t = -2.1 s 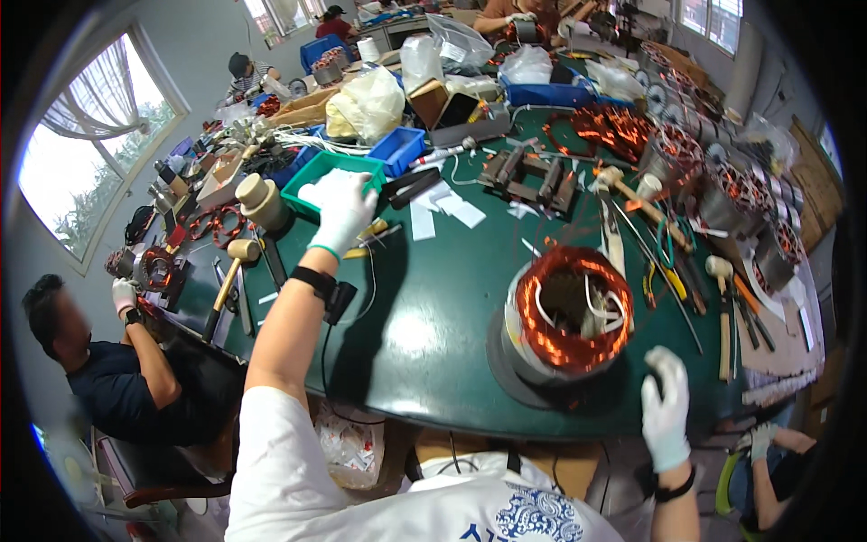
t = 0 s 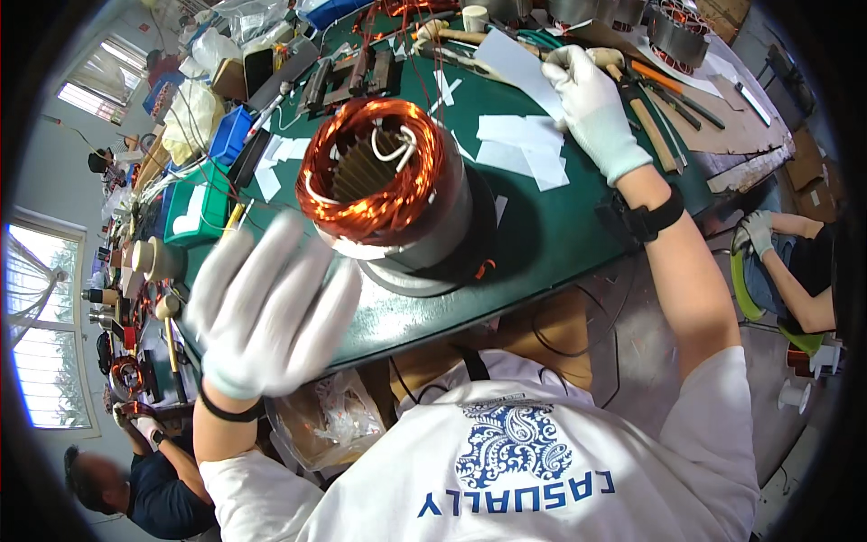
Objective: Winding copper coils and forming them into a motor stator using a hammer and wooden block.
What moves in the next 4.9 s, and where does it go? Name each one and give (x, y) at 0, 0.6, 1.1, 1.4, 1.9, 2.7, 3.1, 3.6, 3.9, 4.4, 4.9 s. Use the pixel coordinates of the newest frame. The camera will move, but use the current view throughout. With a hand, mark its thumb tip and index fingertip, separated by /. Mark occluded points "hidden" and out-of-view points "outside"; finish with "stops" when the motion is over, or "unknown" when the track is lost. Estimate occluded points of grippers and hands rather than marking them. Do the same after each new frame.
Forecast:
motor stator with copper windings: (386, 190) (386, 190) (385, 168) (402, 177) (433, 187) (404, 188) (396, 177) (404, 198) (414, 200) (423, 204) (410, 206)
white insulation paper sheet: (519, 70) (566, 175) (433, 215) (542, 118) (734, 200) (472, 236) (437, 254) (494, 245) (521, 227) (532, 236) (529, 243)
left hand: (324, 283)/(344, 266) (261, 318)/(233, 272) (366, 213)/(358, 160) (355, 240)/(330, 149) (409, 154)/(406, 118) (397, 148)/(376, 139) (347, 177)/(353, 167) (391, 103)/(406, 109) (391, 104)/(400, 114) (408, 127)/(417, 106) (383, 132)/(400, 104)
right hand: (542, 69)/(546, 68) (598, 200)/(595, 192) (444, 171)/(429, 157) (550, 124)/(520, 129) (750, 192)/(744, 172) (485, 217)/(494, 204) (440, 189)/(448, 183) (486, 161)/(489, 164) (487, 138)/(501, 141) (496, 132)/(509, 130) (501, 131)/(508, 129)

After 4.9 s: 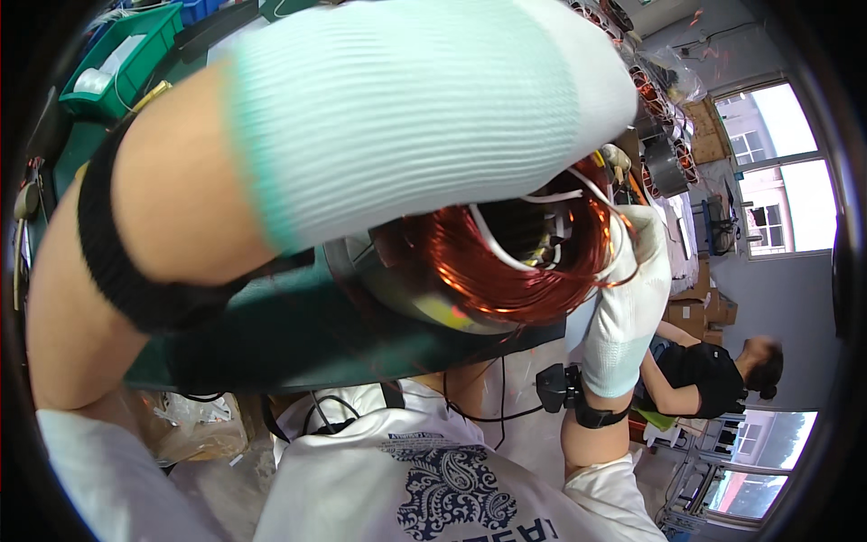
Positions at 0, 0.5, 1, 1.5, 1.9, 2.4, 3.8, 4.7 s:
motor stator with copper windings: (494, 237) (494, 232) (480, 226) (489, 220) (491, 231) (487, 220) (486, 230) (464, 209)
white insulation paper sheet: (580, 325) (587, 302) (576, 307) (609, 154) (614, 158) (576, 124) hidden hidden
left hand: (571, 155)/(598, 142) (470, 180)/(509, 192) (556, 102)/(539, 108) (594, 80)/(544, 122) (570, 89)/(530, 131) (570, 77)/(548, 117) (596, 131)/(549, 134) (543, 104)/(519, 103)
right hand: (612, 218)/(607, 215) (602, 210)/(595, 212) (603, 200)/(600, 198) (614, 177)/(609, 181) (617, 176)/(609, 187) (588, 131)/(591, 145) (596, 150)/(593, 163) (641, 155)/(609, 165)

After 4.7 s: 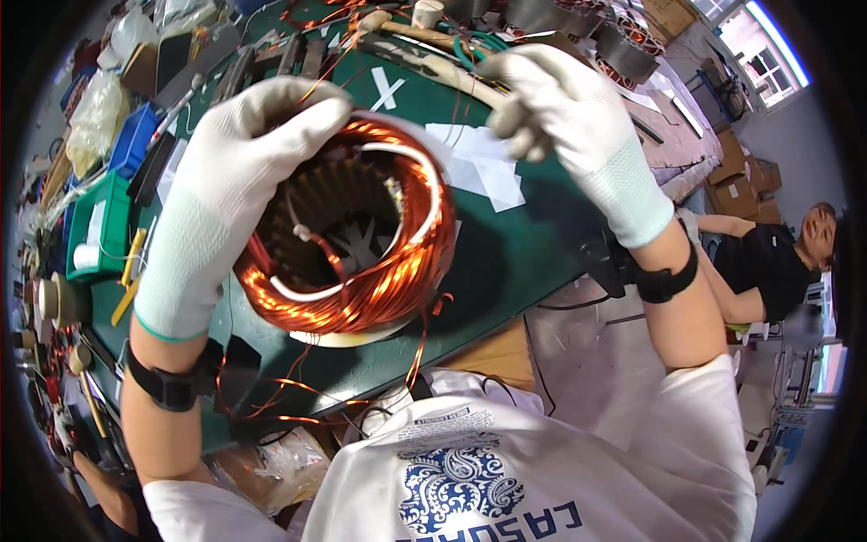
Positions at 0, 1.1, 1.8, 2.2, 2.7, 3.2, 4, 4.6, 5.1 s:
motor stator with copper windings: (349, 228) (329, 223) (346, 210) (311, 225) (309, 212) (341, 219) (403, 233) (383, 246) (392, 237)
white insulation paper sheet: hidden (574, 73) (493, 213) (445, 292) (420, 315) (477, 275) (525, 238) (540, 241) hidden
left hand: (336, 106)/(339, 111) (441, 385)/(432, 331) (393, 251)/(425, 195) (292, 273)/(327, 216) (361, 307)/(329, 232) (368, 88)/(383, 82) (355, 84)/(354, 80) (287, 111)/(305, 124) (319, 93)/(324, 119)
right hand: (503, 63)/(491, 93) (603, 128)/(595, 96) (448, 353)/(411, 353) (464, 279)/(446, 282) (410, 290)/(433, 290) (464, 177)/(465, 182) (474, 140)/(483, 147) (464, 112)/(485, 110) (461, 91)/(452, 63)

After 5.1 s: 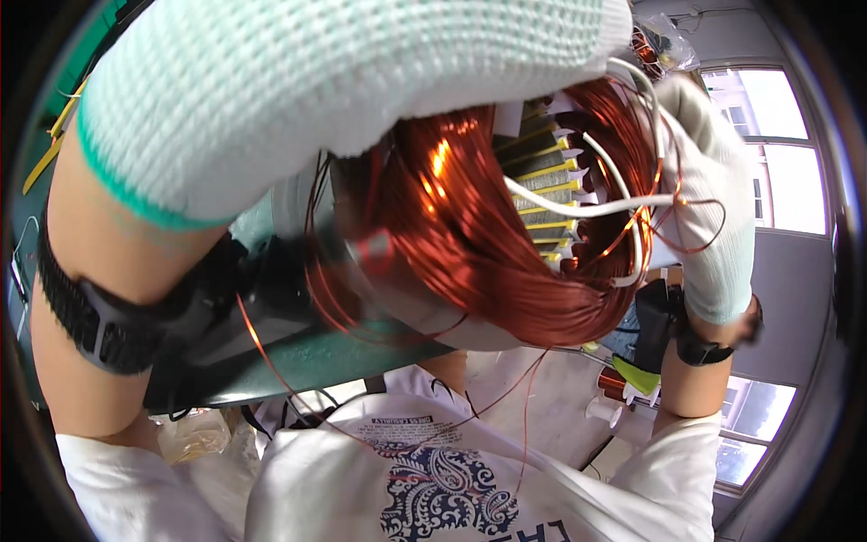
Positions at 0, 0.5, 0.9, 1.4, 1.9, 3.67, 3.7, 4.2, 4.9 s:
motor stator with copper windings: (499, 214) (476, 200) (443, 185) (451, 184) (491, 186) (478, 211) (489, 212) (481, 207) (454, 173)
left hand: (621, 45)/(562, 55) (612, 42)/(566, 66) (535, 25)/(503, 49) (617, 61)/(570, 57) (641, 59)/(600, 46) (612, 43)/(497, 53) (614, 51)/(499, 58) (616, 83)/(533, 79) (560, 28)/(539, 49)
right hand: (646, 130)/(626, 91) (610, 138)/(593, 113) (600, 79)/(613, 68) (613, 88)/(627, 91) (601, 83)/(628, 96) (648, 155)/(624, 128) (645, 167)/(621, 137) (627, 150)/(619, 156) (573, 64)/(555, 59)

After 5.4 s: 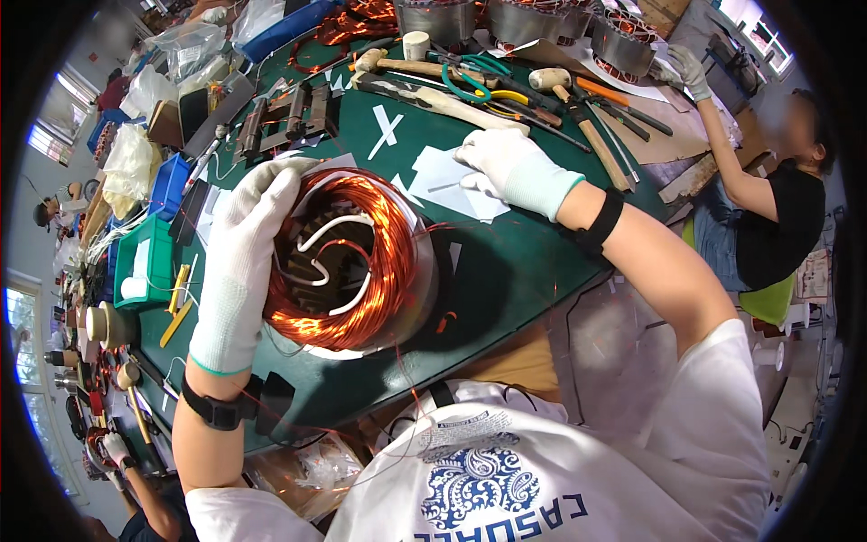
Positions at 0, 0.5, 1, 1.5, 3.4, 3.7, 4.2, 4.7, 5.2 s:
motor stator with copper windings: (347, 263) (357, 261) (357, 261) (363, 258) (330, 318) (371, 277) (375, 278) (391, 271) (375, 275)
white insulation paper sheet: (454, 183) (554, 85) (416, 404) (448, 318) (472, 292) (485, 294) (511, 264) (506, 226) (517, 209)
left hand: (294, 170)/(317, 167) (364, 360)/(391, 334) (531, 496)/(551, 478) (347, 303)/(347, 257) (312, 238)/(316, 220) (332, 191)/(345, 176) (317, 177)/(326, 177) (288, 189)/(304, 204) (239, 252)/(259, 267)
right hand: (465, 172)/(454, 156) (580, 100)/(563, 71) (439, 408)/(390, 392) (455, 301)/(458, 297) (432, 187)/(445, 188) (425, 164)/(446, 158) (455, 175)/(473, 168) (429, 146)/(441, 144) (436, 145)/(449, 142)

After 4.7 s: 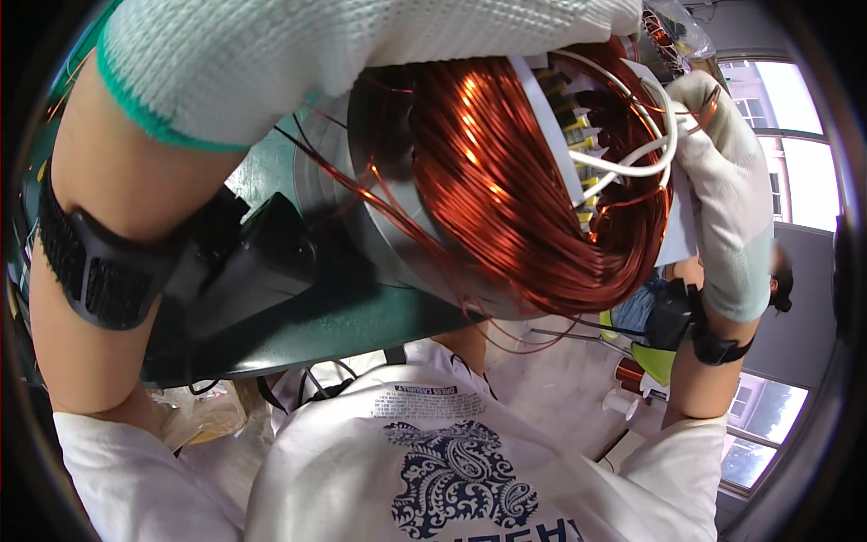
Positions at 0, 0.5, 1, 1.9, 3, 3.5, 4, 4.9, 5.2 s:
motor stator with copper windings: (515, 183) (496, 177) (507, 180) (505, 153) (495, 161) (490, 162) (482, 141) (463, 128) (472, 125)
white insulation paper sheet: (677, 224) (667, 208) (670, 222) hidden hidden hidden hidden hidden hidden
white insulation paper sheet: hidden hidden hidden hidden hidden hidden hidden (744, 206) (674, 298)
left hand: outside/(456, 8) outside/(261, 58) outside/(466, 13) outside/(581, 2) (585, 32)/(572, 24) (552, 25)/(539, 19) (589, 38)/(550, 21) (380, 355)/(431, 321) (419, 302)/(505, 293)
right hand: (668, 104)/(650, 102) (651, 101)/(626, 98) (657, 105)/(634, 102) (605, 44)/(625, 52) (612, 45)/(606, 75) (622, 59)/(610, 78) (613, 137)/(608, 122) (736, 230)/(722, 201) (711, 291)/(707, 210)

